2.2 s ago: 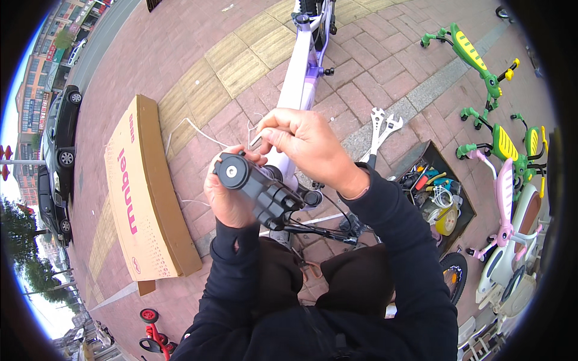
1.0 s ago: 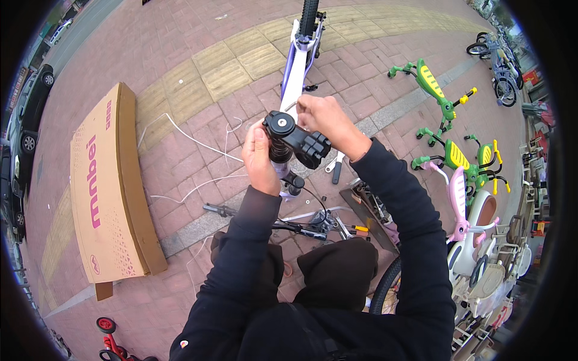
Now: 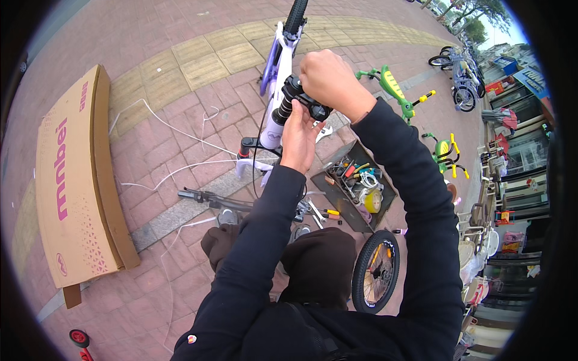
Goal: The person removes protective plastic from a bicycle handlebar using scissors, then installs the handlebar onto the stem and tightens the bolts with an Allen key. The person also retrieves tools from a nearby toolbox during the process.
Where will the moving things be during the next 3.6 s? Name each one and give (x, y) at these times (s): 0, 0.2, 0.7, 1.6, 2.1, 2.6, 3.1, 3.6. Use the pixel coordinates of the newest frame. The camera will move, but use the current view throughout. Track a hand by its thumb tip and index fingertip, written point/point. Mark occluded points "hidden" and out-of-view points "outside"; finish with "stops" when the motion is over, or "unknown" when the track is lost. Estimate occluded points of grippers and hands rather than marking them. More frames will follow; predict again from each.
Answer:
silver Allen key: hidden hidden (316, 82) (323, 81) (299, 72) (259, 81) hidden hidden
black bicycle stem: (305, 98) (307, 97) (308, 99) (310, 104) (309, 106) (319, 110) (308, 101) (303, 88)
left hand: (291, 99)/(309, 99) (289, 93)/(313, 82) (287, 93)/(312, 83) (283, 97)/(318, 98) (282, 100)/(317, 101) (292, 93)/(319, 89) (266, 103)/(265, 111) (262, 150)/(255, 133)
right hand: (306, 76)/(310, 75) (311, 82)/(314, 82) (319, 94)/(326, 94) (332, 50)/(329, 54) (252, 38)/(259, 51) (250, 94)/(248, 92) (253, 58)/(258, 55) (305, 108)/(309, 89)

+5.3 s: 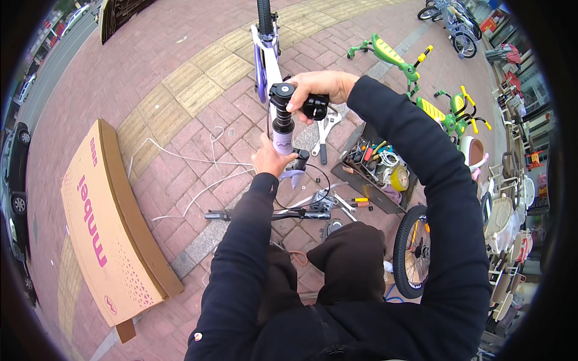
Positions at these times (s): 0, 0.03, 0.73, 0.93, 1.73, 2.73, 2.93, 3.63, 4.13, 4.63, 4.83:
silver Allen key: hidden hidden hidden hidden (343, 142) (337, 109) (343, 103) hidden hidden hidden (298, 80)
black bicycle stem: (299, 100) (299, 101) (285, 106) (287, 108) (285, 107) (285, 107) (285, 107) (290, 109) (295, 107) stops
left hand: (295, 156)/(266, 135) (295, 155)/(267, 135) (294, 152)/(270, 138) (293, 153)/(269, 135) (261, 122)/(273, 131) (282, 132)/(280, 119) (239, 113)/(240, 103) (320, 123)/(274, 89) (317, 125)/(277, 89) (320, 123)/(277, 90) (319, 120)/(280, 90)
right hand: (289, 109)/(290, 112) (289, 109)/(289, 111) (274, 97)/(278, 95) (283, 88)/(283, 93) (361, 102)/(339, 100) (350, 113)/(343, 105) (363, 98)/(356, 89) (287, 82)/(291, 78) (286, 77)/(291, 76) (301, 82)/(298, 80) (298, 81)/(304, 83)

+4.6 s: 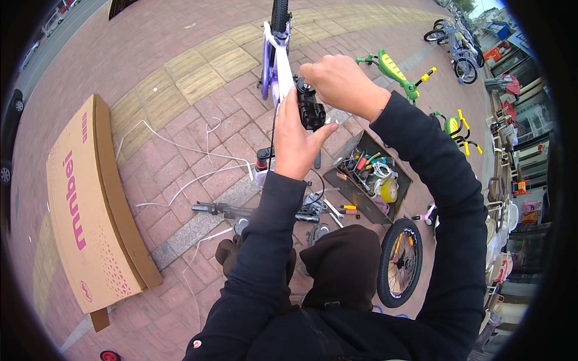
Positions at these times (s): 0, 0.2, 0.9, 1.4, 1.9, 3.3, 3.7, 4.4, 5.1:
silver Allen key: hidden (315, 80) (309, 82) (308, 87) (308, 82) (332, 94) (331, 94) (328, 98) (332, 95)
left hand: (330, 125)/(294, 86) (330, 122)/(296, 87) (323, 118)/(294, 86) (323, 119)/(293, 87) (324, 123)/(294, 92) (288, 103)/(277, 86) (292, 104)/(286, 86) (285, 98)/(283, 85) (292, 100)/(290, 90)
right hand: (317, 82)/(315, 80) (316, 81)/(321, 84) (316, 79)/(316, 80) (313, 78)/(323, 88) (295, 67)/(309, 77) (356, 92)/(351, 90) (354, 95)/(349, 91) (356, 89)/(353, 83) (355, 97)/(350, 91)

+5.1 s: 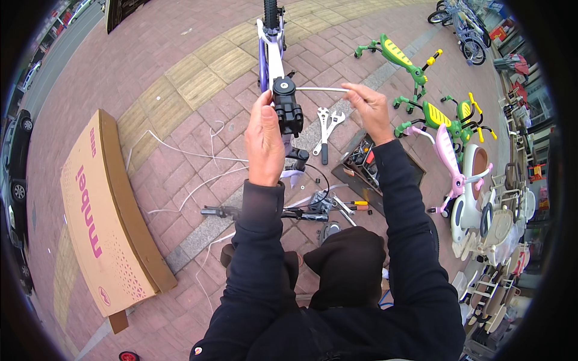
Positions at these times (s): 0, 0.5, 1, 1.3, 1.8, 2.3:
silver Allen key: (324, 89) (327, 92) (327, 91) (327, 91) (338, 103) (317, 147)
left hand: (268, 104)/(273, 91) (269, 104)/(275, 93) (267, 104)/(273, 93) (266, 103)/(272, 92) (260, 104)/(269, 94) (224, 114)/(233, 104)
right hand: (349, 90)/(344, 83) (354, 102)/(346, 92) (351, 81)/(338, 86) (352, 93)/(348, 82) (342, 95)/(339, 100) (323, 139)/(321, 140)

